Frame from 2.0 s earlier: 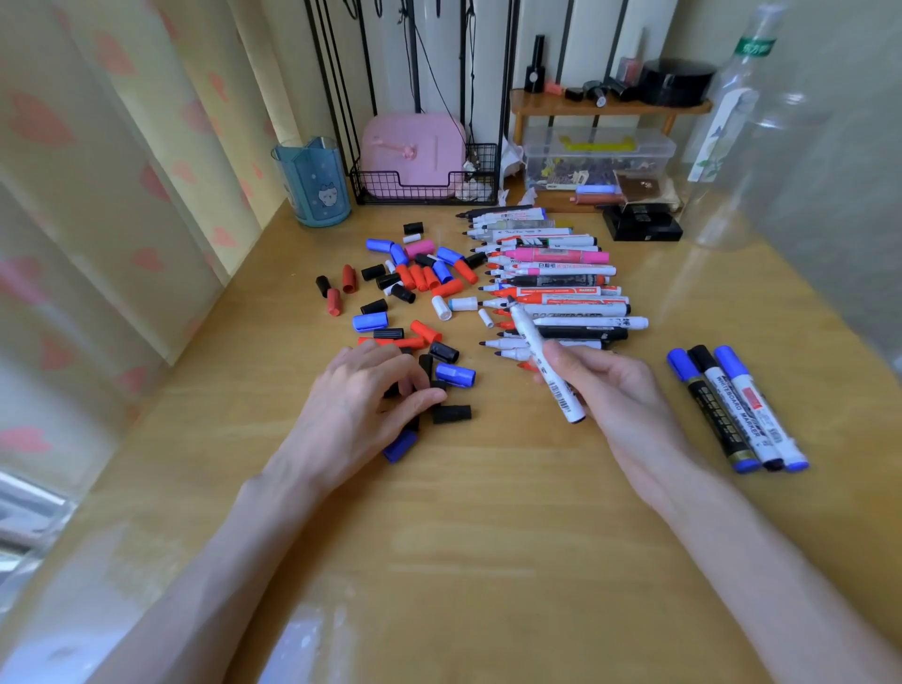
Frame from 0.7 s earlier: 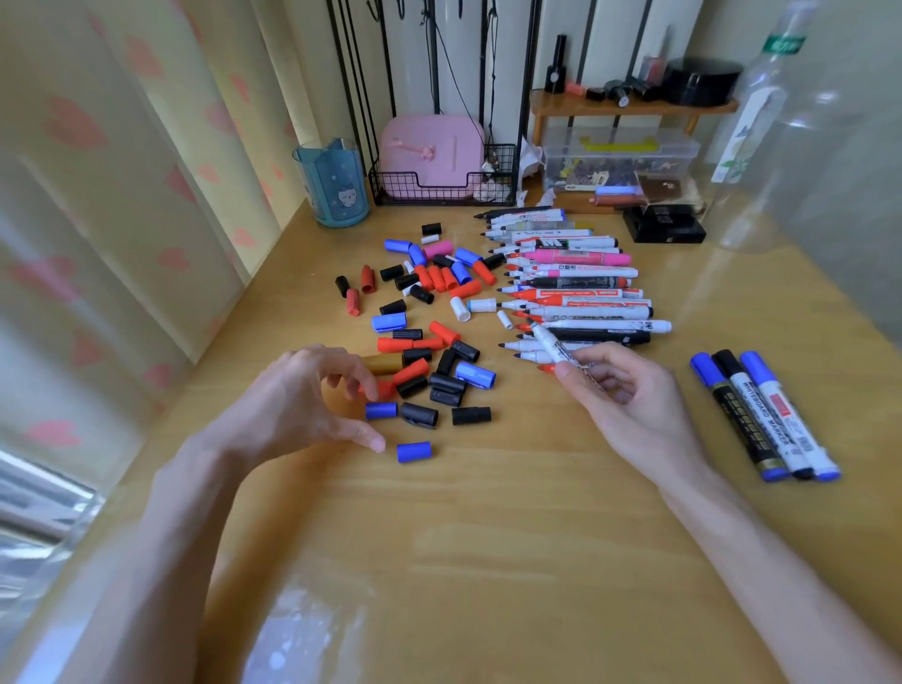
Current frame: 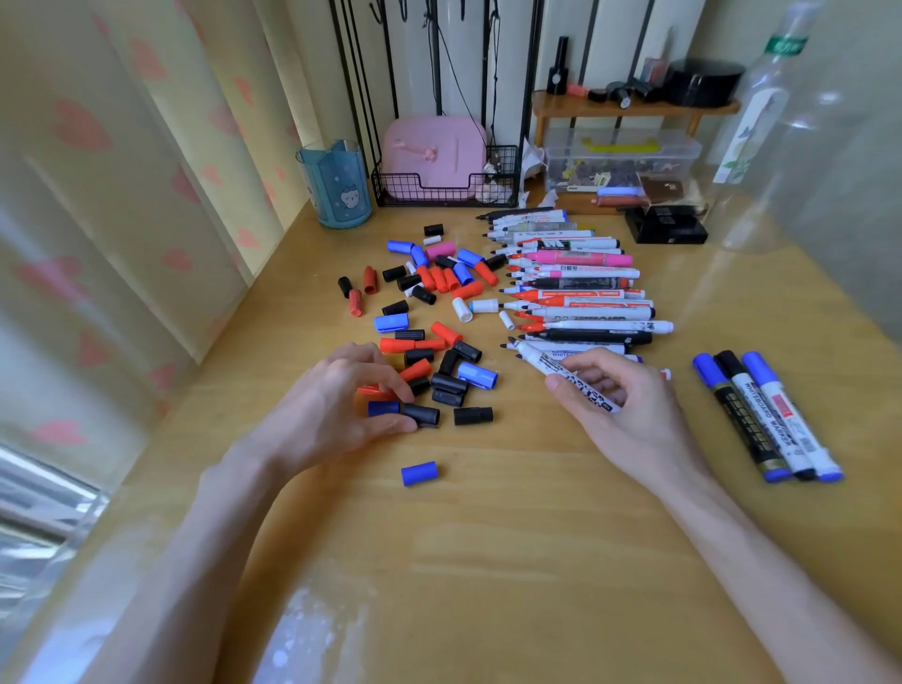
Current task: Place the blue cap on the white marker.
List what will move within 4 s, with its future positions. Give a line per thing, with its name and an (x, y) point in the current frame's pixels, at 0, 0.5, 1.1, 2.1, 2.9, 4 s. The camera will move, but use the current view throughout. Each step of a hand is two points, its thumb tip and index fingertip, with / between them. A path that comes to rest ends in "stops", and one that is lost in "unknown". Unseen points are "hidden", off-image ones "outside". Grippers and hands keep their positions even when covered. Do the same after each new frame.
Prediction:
white marker with black lettering: (567, 377) (565, 379) (585, 357) (577, 356) (552, 381) (550, 374)
black marker cap: hidden hidden hidden (481, 333) (482, 379) (450, 388)
left hand: (415, 428)/(412, 403) (415, 383)/(410, 379) (431, 257)/(441, 247) (479, 348)/(474, 333) (481, 387)/(488, 370) (449, 397)/(459, 375)
right hand: (551, 381)/(557, 377) (548, 387)/(554, 376) (581, 364)/(588, 347) (574, 364)/(573, 343) (544, 385)/(541, 364) (550, 382)/(546, 363)

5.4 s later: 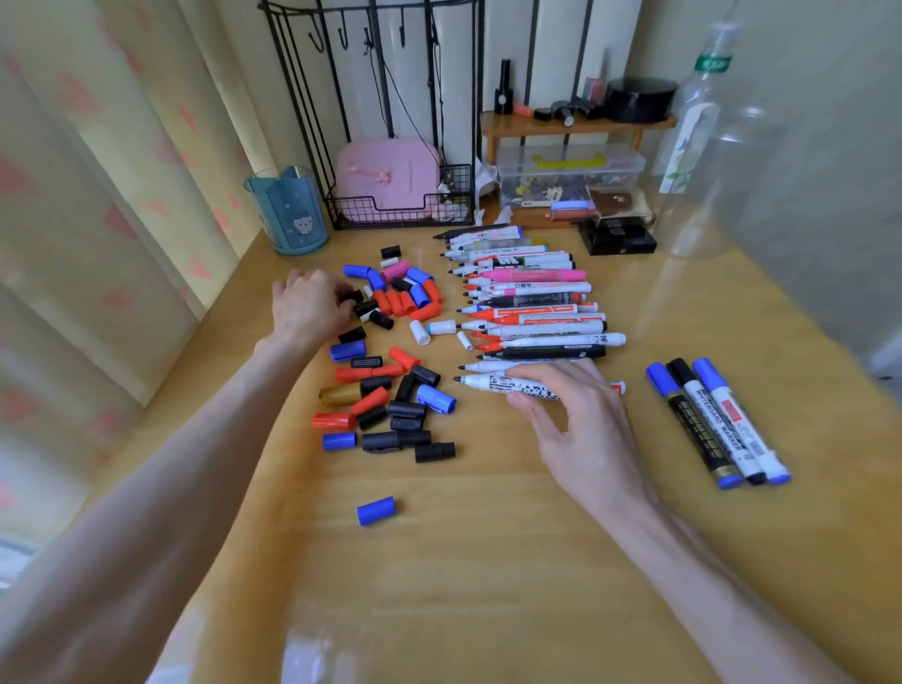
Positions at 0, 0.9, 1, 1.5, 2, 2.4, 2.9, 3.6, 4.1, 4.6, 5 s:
white marker with black lettering: (521, 388) (510, 390) (507, 393) (497, 404) (497, 412) (483, 422) (498, 402) (516, 389) (516, 382) (507, 397) (504, 403)
black marker cap: (350, 296) (393, 382) (389, 381) (423, 405) (427, 413) (412, 423) (370, 397) (376, 382) hidden hidden hidden
black marker cap: hidden hidden hidden hidden (357, 311) (357, 311) (357, 311) (367, 305) (422, 380) (434, 403) (434, 408)
left hand: (344, 301)/(347, 289) (394, 405)/(388, 388) (393, 401)/(387, 382) (421, 414)/(417, 405) (424, 408)/(424, 410) (433, 429)/(440, 410) (390, 404)/(391, 373) (351, 305)/(351, 299) (410, 388)/(413, 374) (425, 410)/(430, 391) (428, 408)/(436, 391)
right hand: (518, 396)/(515, 375) (504, 398)/(500, 374) (501, 400)/(496, 379) (488, 410)/(484, 388) (489, 415)/(482, 396) (473, 428)/(469, 403) (496, 409)/(492, 387) (512, 394)/(509, 377) (520, 391)/(510, 366) (504, 403)/(493, 380) (509, 408)/(490, 387)

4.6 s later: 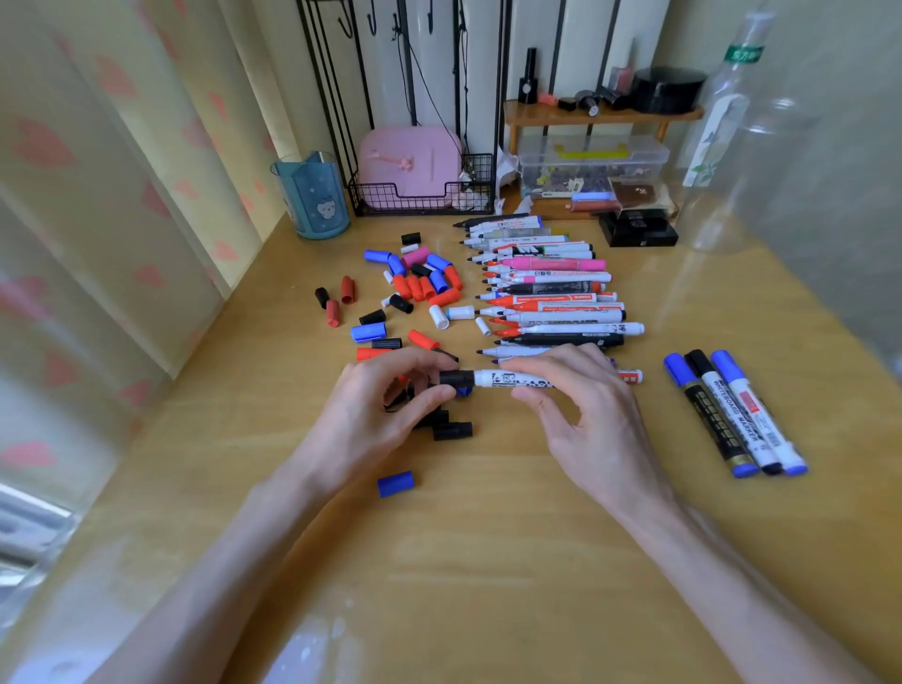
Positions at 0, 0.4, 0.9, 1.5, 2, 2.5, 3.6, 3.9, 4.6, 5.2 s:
white marker with black lettering: (526, 379) (522, 385) (521, 378) (530, 375) (536, 371) (547, 359) (542, 366) (525, 374) (523, 375) (510, 397)
black marker cap: (457, 379) (456, 384) (451, 376) (362, 387) (362, 386) (361, 385) hidden hidden hidden hidden
black marker cap: hidden hidden hidden hidden hidden hidden (427, 322) (418, 370) (403, 350) (444, 398)
left hand: (446, 389)/(451, 370) (449, 386)/(456, 371) (447, 382)/(458, 366) (398, 376)/(404, 360) (396, 351)/(404, 345) (402, 264)/(421, 257) (421, 336)/(425, 318) (418, 382)/(420, 367) (410, 367)/(403, 359) (445, 410)/(444, 403)
right hand: (523, 385)/(512, 362) (527, 391)/(510, 368) (521, 386)/(508, 366) (532, 384)/(522, 362) (538, 379)/(529, 357) (547, 370)/(542, 344) (534, 373)/(532, 348) (523, 382)/(511, 355) (524, 385)/(513, 358) (507, 400)/(493, 378)

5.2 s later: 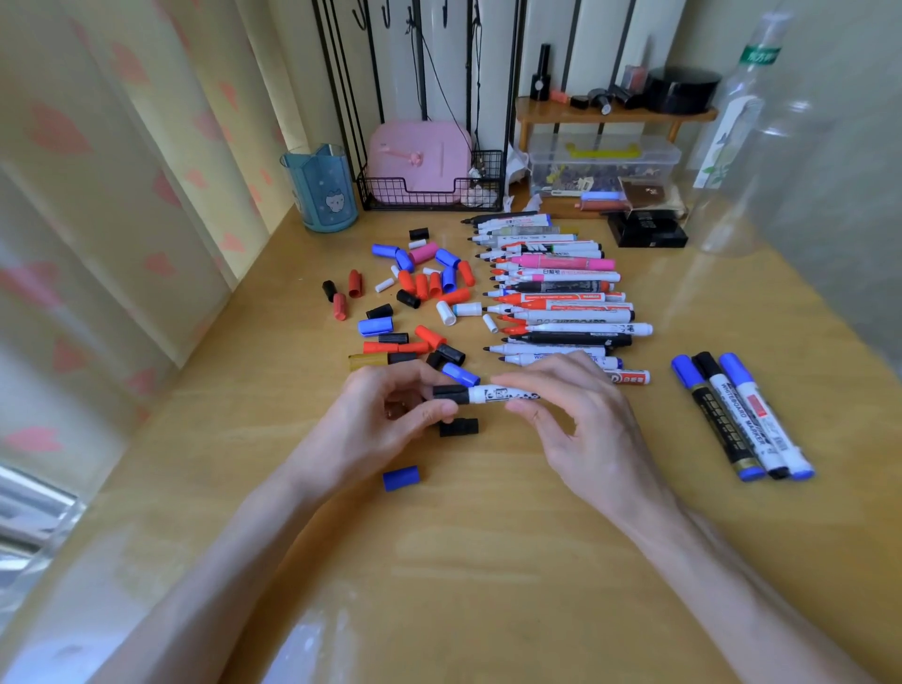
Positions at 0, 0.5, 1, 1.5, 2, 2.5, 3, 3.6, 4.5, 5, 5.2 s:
white marker with black lettering: (517, 395) (520, 382) (542, 375) (536, 380) (524, 388) (518, 394) (512, 401) (527, 385) stops
blue marker cap: (369, 412) (369, 412) (369, 412) hidden hidden hidden hidden (365, 435) (374, 548) stops
black marker cap: (451, 394) (431, 374) hidden hidden hidden hidden hidden hidden hidden hidden hidden
black marker cap: hidden hidden (405, 414) (393, 403) (414, 396) (425, 398) (448, 402) (390, 410) hidden hidden hidden
left hand: (452, 406)/(451, 399) (430, 389)/(440, 372) (411, 445)/(403, 415) (392, 417)/(389, 394) (404, 408)/(397, 398) (413, 400)/(410, 404) (436, 399)/(437, 398) (388, 403)/(394, 388) (420, 381)/(422, 360) (458, 406)/(465, 388) (463, 392)/(467, 365)
right hand: (514, 398)/(500, 375) (516, 389)/(506, 370) (543, 383)/(532, 361) (534, 387)/(524, 365) (521, 395)/(511, 374) (519, 400)/(504, 380) (513, 407)/(495, 383) (529, 394)/(514, 372) stops

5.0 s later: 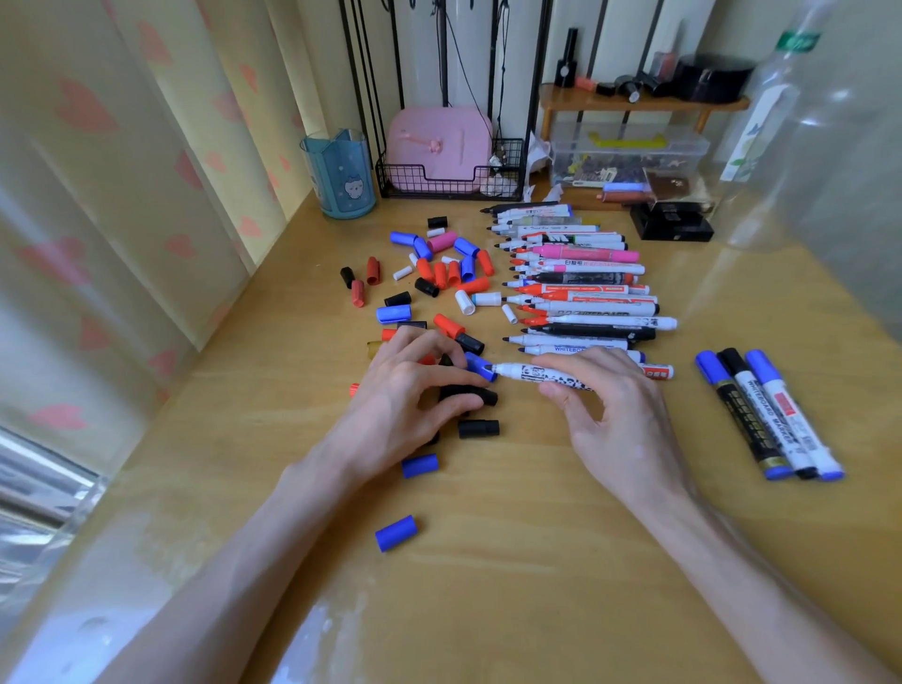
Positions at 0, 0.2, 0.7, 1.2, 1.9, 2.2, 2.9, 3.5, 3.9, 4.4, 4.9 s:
white marker with black lettering: (552, 375) (554, 374) (554, 375) (554, 378) (541, 385) (540, 382) (549, 375) (551, 376) (552, 381) (544, 383) (537, 388)
black marker cap: hidden hidden (449, 377) (448, 375) (472, 382) (475, 381) (445, 374) hidden hidden hidden hidden
left hand: (478, 395)/(484, 378) (484, 381)/(487, 355) (440, 377)/(444, 362) (443, 376)/(441, 361) (467, 383)/(474, 372) (468, 380)/(474, 367) (447, 381)/(447, 362) (463, 397)/(457, 382) (461, 397)/(459, 377) (476, 382)/(479, 368) (465, 383)/(474, 369)
right hand: (551, 384)/(539, 360) (552, 383)/(541, 358) (551, 384)/(542, 359) (550, 386)/(539, 361) (535, 390)/(522, 364) (546, 389)/(524, 363) (548, 380)/(536, 356) (554, 383)/(539, 358) (557, 387)/(541, 365) (540, 389)/(527, 365) (539, 389)/(523, 369)

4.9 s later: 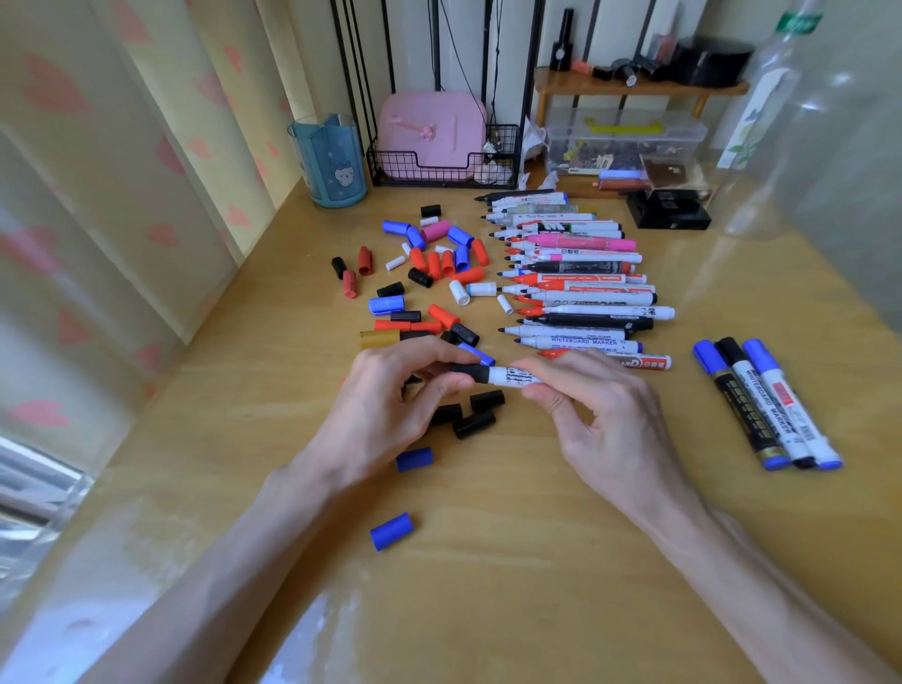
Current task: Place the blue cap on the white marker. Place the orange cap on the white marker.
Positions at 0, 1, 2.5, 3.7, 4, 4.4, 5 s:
white marker with black lettering: (534, 379) (542, 369) (591, 376) stops
white marker with orange tip: (612, 360) (612, 360) (612, 360) (604, 365) (603, 365) (609, 364) (556, 364)
orange marker cap: (354, 383) (354, 383) (354, 383) (354, 383) (362, 387) (377, 372) (437, 369)
black marker cap: (447, 413) (445, 380) (455, 398) stops
black marker cap: (471, 372) hidden hidden (423, 393) (423, 393) (423, 393) hidden
left hand: (461, 375)/(470, 361) (448, 391)/(445, 373) (456, 390)/(453, 373) (370, 355)/(372, 347) (367, 402)/(360, 380) (375, 382)/(370, 368) (434, 378)/(437, 367)
right hand: (536, 381)/(520, 360) (543, 376)/(530, 353) (578, 386)/(572, 367) (626, 363)/(617, 358) (627, 369)/(618, 358) (624, 376)/(620, 362) (586, 364)/(566, 356)

